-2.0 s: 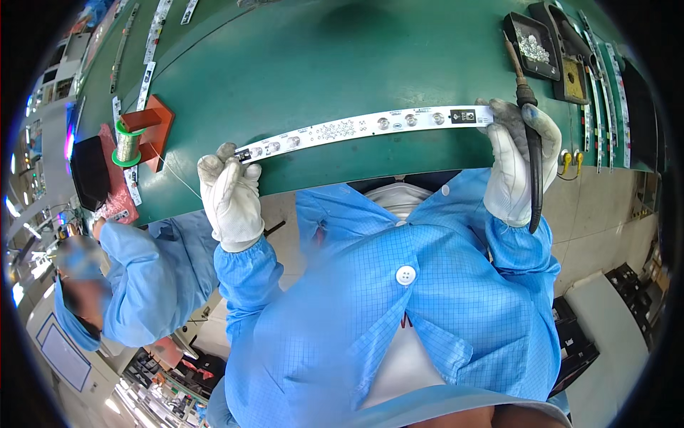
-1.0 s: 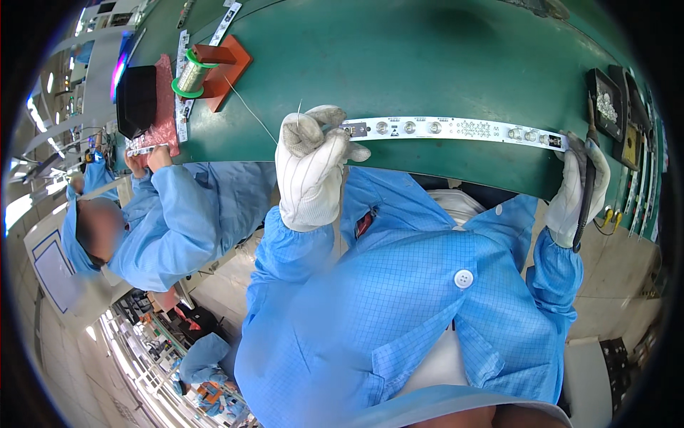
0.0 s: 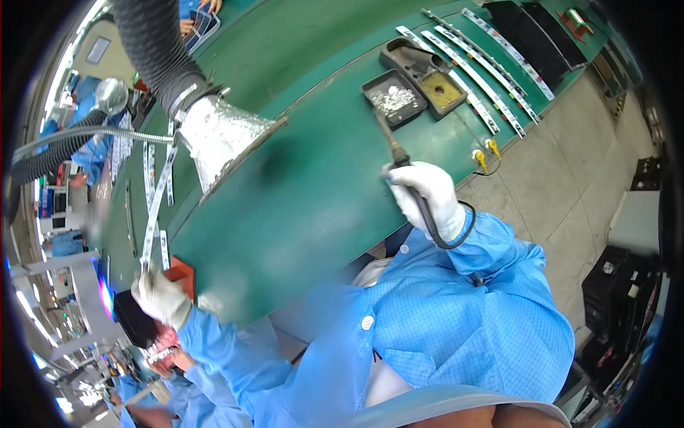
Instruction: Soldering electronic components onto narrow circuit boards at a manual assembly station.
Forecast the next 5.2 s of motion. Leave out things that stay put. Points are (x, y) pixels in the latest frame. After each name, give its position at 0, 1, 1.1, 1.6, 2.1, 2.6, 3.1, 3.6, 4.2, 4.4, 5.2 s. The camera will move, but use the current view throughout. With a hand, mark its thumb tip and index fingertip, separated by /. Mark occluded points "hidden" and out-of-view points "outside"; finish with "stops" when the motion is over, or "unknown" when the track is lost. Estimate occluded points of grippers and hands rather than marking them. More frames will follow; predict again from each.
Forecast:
narrow white circuit board: (156, 205) (161, 176) stops
narrow white circuit board: (454, 79) (454, 79) (454, 79) (325, 64) (343, 125) (306, 215) (300, 266) (293, 258) stops
black soldering iron: (401, 158) (489, 84) (495, 88) (406, 159) (368, 187) (389, 173) (363, 196) (345, 198) (338, 238) (324, 275) (323, 274)
thin silver solder wire: (191, 326) (192, 332) (197, 344) (246, 326) (251, 332) (215, 352) (214, 364) (218, 374) (229, 354) (231, 351) (236, 354)
left hand: (150, 275)/(149, 273) (192, 248)/(190, 251) (211, 271)/(208, 274) (356, 255)/(352, 249) (344, 256)/(337, 252) (277, 303)/(268, 296) (257, 321)/(253, 315) (241, 308)/(235, 311) (284, 279)/(278, 281) (290, 273)/(283, 273) (289, 272)/(285, 273)
right hand: (397, 181)/(395, 173) (486, 105)/(478, 88) (489, 107)/(484, 90) (394, 180)/(413, 143) (344, 220)/(364, 182) (371, 193)/(393, 164) (359, 202)/(353, 188) (350, 219)/(340, 214) (346, 242)/(335, 235) (337, 277)/(324, 274) (333, 278)/(323, 277)

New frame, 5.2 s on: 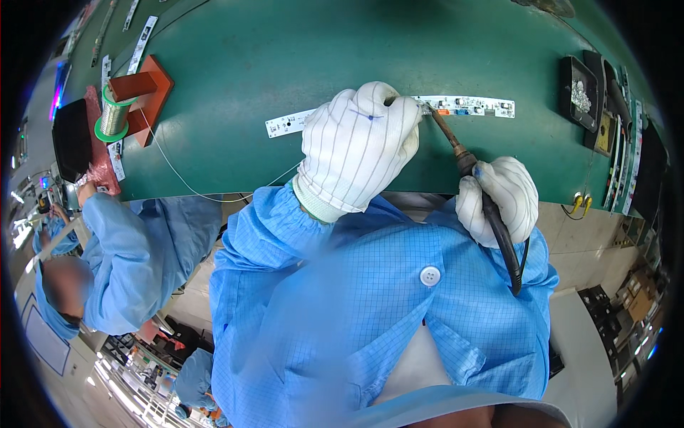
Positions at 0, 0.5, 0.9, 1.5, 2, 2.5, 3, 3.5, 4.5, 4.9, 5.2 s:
narrow white circuit board: (391, 107) (391, 107) (391, 107) (391, 107) (391, 107) (391, 107) (391, 107) (394, 108) (407, 105) stops
black soldering iron: (468, 163) (526, 166) (555, 151) (542, 157) (478, 180) (472, 178) (593, 177) (548, 118) (537, 115) (557, 136) (539, 148)
thin silver solder wire: (211, 199) (213, 196) (211, 194) (207, 207) (213, 207) (213, 202) (215, 198) (244, 172) (248, 168) (246, 165) (235, 169)
left hand: (398, 117)/(400, 114) (403, 122)/(403, 117) (384, 120)/(387, 110) (376, 149)/(381, 139) (390, 143)/(395, 133) (393, 134)/(397, 125) (392, 138)/(397, 128) (432, 122)/(443, 112) (435, 123)/(444, 111) (434, 125)/(445, 113) (398, 127)/(403, 118)
right hand: (468, 177)/(477, 170) (538, 175)/(545, 162) (573, 160)/(571, 144) (558, 165)/(556, 149) (479, 196)/(490, 189) (484, 192)/(487, 185) (588, 182)/(595, 179) (567, 124)/(558, 109) (556, 113)/(550, 102) (572, 150)/(569, 133) (546, 165)/(553, 153)

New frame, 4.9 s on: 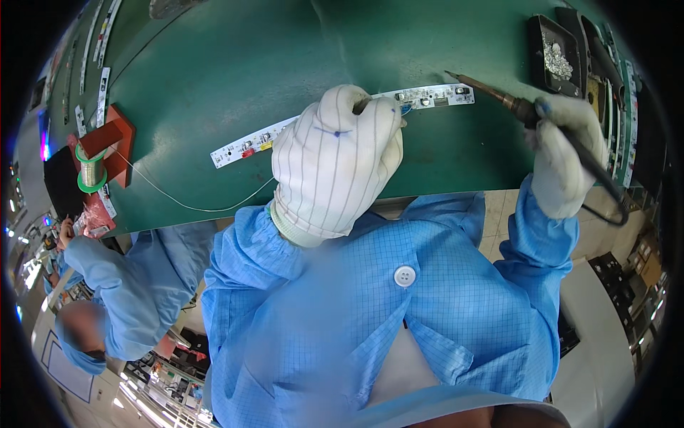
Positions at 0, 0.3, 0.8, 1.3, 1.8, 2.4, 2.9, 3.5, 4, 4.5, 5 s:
narrow white circuit board: (342, 109) (342, 109) (342, 109) (365, 89) (399, 75) (379, 80) (340, 102) (344, 108) (161, 111) hidden hidden
black soldering iron: (525, 110) (505, 128) (580, 106) (518, 66) (572, 82) (573, 89) (567, 94) (554, 94) (566, 95) (652, 171) (636, 148)
thin silver solder wire: (190, 208) (177, 216) (154, 221) (150, 219) (145, 184) (143, 186) (125, 213) (135, 215) (127, 215) (123, 210) (119, 206)
left hand: (377, 124)/(383, 110) (333, 136)/(330, 128) (211, 142)/(213, 136) (232, 121)/(223, 128) (205, 119)/(184, 120) (203, 132)/(176, 128) (193, 166)/(164, 159) (212, 167)/(185, 161) (76, 231)/(67, 217) unknown
right hand: (545, 123)/(540, 104) (517, 146)/(523, 131) (573, 120)/(582, 109) (495, 87)/(501, 73) (550, 119)/(569, 92) (544, 124)/(575, 101) (547, 125)/(571, 102) (534, 118)/(556, 101) (549, 117)/(560, 104) (639, 170)/(651, 169) (633, 149)/(637, 138)

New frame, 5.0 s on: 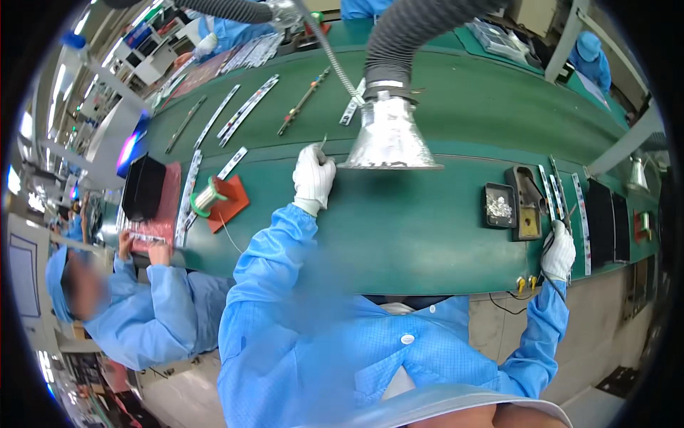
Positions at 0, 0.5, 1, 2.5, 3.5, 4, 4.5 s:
narrow white circuit board: (549, 203) (582, 197) (491, 207) (372, 244) stops
black soldering iron: (556, 230) (578, 238) (483, 239) (420, 234) (378, 243) (502, 236) (463, 238)
thin silver solder wire: (233, 241) (233, 285) (287, 258) (247, 268) (252, 263) (268, 263) (295, 255)
left hand: (329, 160)/(322, 154) (353, 270)/(349, 249) (409, 258)/(404, 252) (318, 254)/(314, 252) (338, 250)/(336, 246) (348, 260)/(345, 253) (387, 252)/(386, 246)
right hand: (553, 232)/(555, 223) (561, 243)/(574, 230) (456, 250)/(480, 232) (423, 243)/(424, 229) (387, 249)/(386, 238) (498, 241)/(504, 234) (471, 241)/(469, 230)

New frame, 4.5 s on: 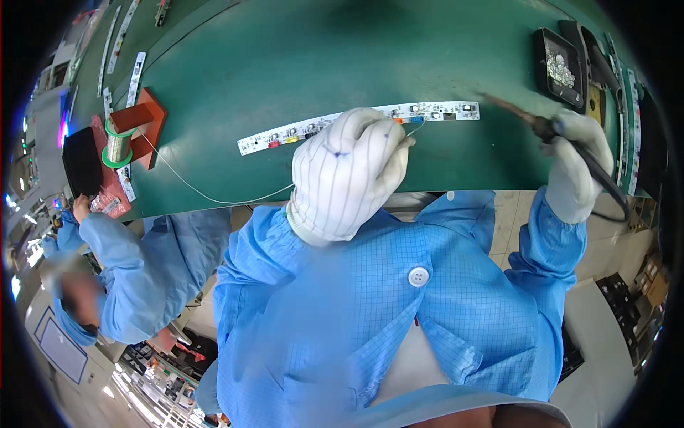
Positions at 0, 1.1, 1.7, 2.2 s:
black soldering iron: (545, 128) (495, 108) (548, 119) (573, 99)
thin silver solder wire: (208, 198) (213, 192) (213, 188) (189, 197)
left hand: (395, 141)/(392, 132) (401, 132)/(399, 117) (410, 122)/(409, 111) (346, 105)/(344, 99)
right hand: (561, 141)/(556, 117) (513, 103)/(505, 97) (562, 131)/(560, 116) (569, 113)/(575, 97)

